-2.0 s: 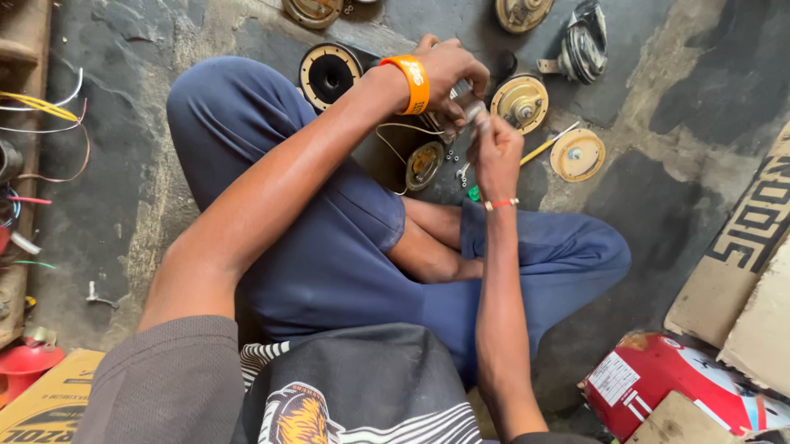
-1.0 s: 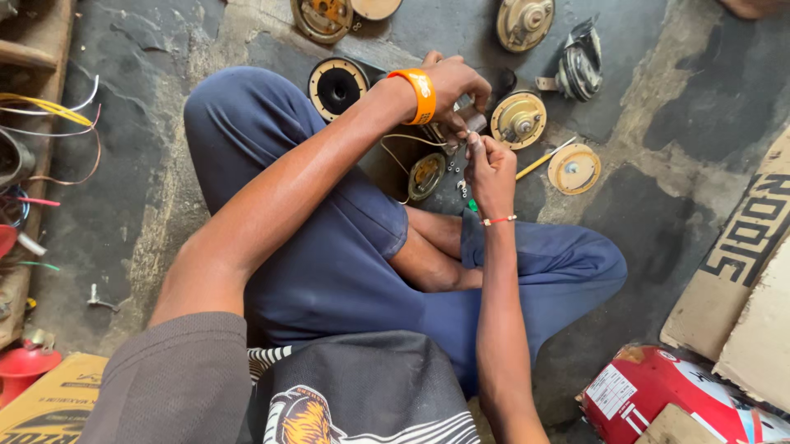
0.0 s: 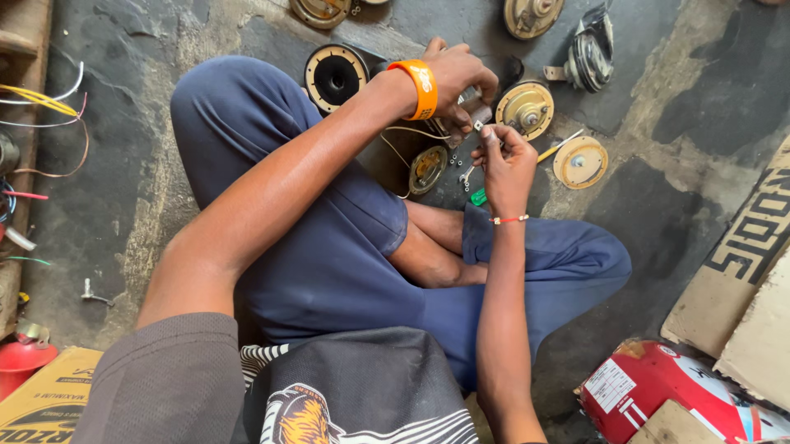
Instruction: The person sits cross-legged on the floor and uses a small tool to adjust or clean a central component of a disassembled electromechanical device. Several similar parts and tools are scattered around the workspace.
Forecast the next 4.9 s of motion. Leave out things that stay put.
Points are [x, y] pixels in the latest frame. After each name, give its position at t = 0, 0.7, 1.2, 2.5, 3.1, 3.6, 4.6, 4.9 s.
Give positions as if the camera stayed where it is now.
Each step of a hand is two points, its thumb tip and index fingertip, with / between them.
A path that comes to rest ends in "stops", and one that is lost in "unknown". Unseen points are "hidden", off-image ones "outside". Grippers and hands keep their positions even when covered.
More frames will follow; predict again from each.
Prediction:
right hand: [488, 128]/[479, 133] [491, 124]/[480, 141] [477, 131]/[472, 151] stops

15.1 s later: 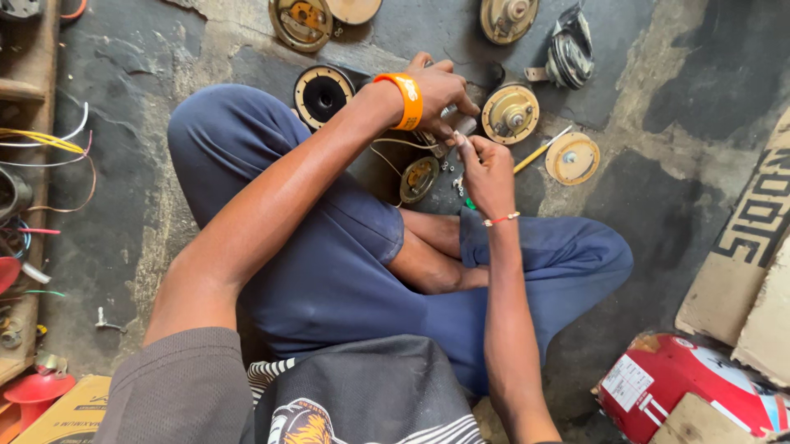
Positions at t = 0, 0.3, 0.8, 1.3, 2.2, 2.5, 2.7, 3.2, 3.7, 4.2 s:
small flat metal contact strip: [458, 136] [470, 129] [470, 124] [468, 130] [492, 131] [469, 134] [468, 134] [460, 154] [463, 144] [472, 134]
right hand: [460, 136]/[461, 158] [472, 134]/[471, 156] [473, 127]/[471, 153] [472, 136]/[472, 161] [496, 137]/[485, 140] [473, 139]/[472, 130] [469, 139]/[474, 133] [465, 144]/[459, 161] [466, 145]/[459, 156] [476, 137]/[474, 159]

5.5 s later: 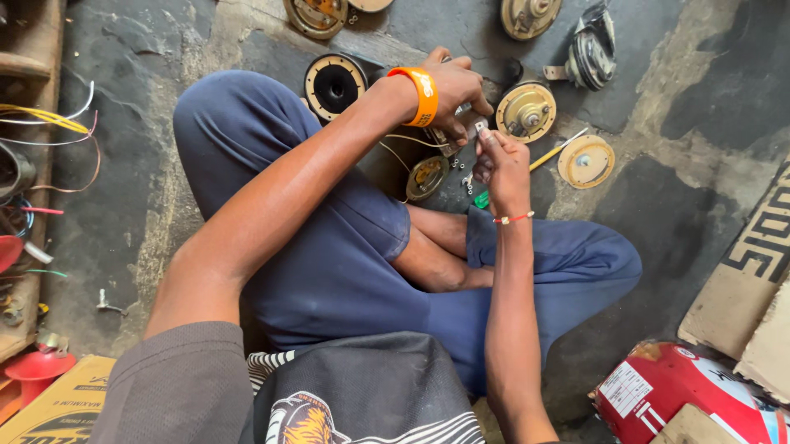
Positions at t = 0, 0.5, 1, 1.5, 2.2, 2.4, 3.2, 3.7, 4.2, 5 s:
small flat metal contact strip: [483, 128] [473, 137] [480, 130] [475, 134] [470, 139] [472, 137] [505, 125] [496, 133] [489, 132] [475, 139]
right hand: [486, 132]/[485, 155] [477, 138]/[476, 160] [482, 134]/[482, 157] [482, 137]/[475, 152] [479, 138]/[473, 152] [477, 138]/[476, 157] [502, 133]/[486, 134] [497, 140]/[497, 140] [491, 136]/[483, 148] [478, 140]/[474, 162]

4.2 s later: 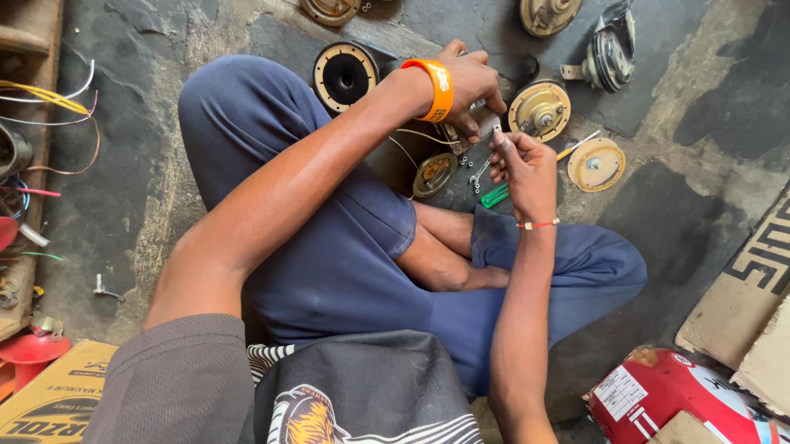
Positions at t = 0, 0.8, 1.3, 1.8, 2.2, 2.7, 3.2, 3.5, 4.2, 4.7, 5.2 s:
small flat metal contact strip: [497, 130] [483, 136] [485, 136] [493, 136] [494, 133] [485, 138] [493, 135] [486, 138] [493, 137] [480, 143] [496, 136]
right hand: [500, 134]/[491, 146] [486, 138]/[481, 160] [489, 139]/[479, 153] [495, 137]/[489, 159] [496, 133]/[489, 157] [491, 140]/[485, 161] [496, 137]/[488, 158] [491, 141]/[486, 162] [497, 139]/[491, 162] [485, 145]/[482, 166] [500, 139]/[494, 160]

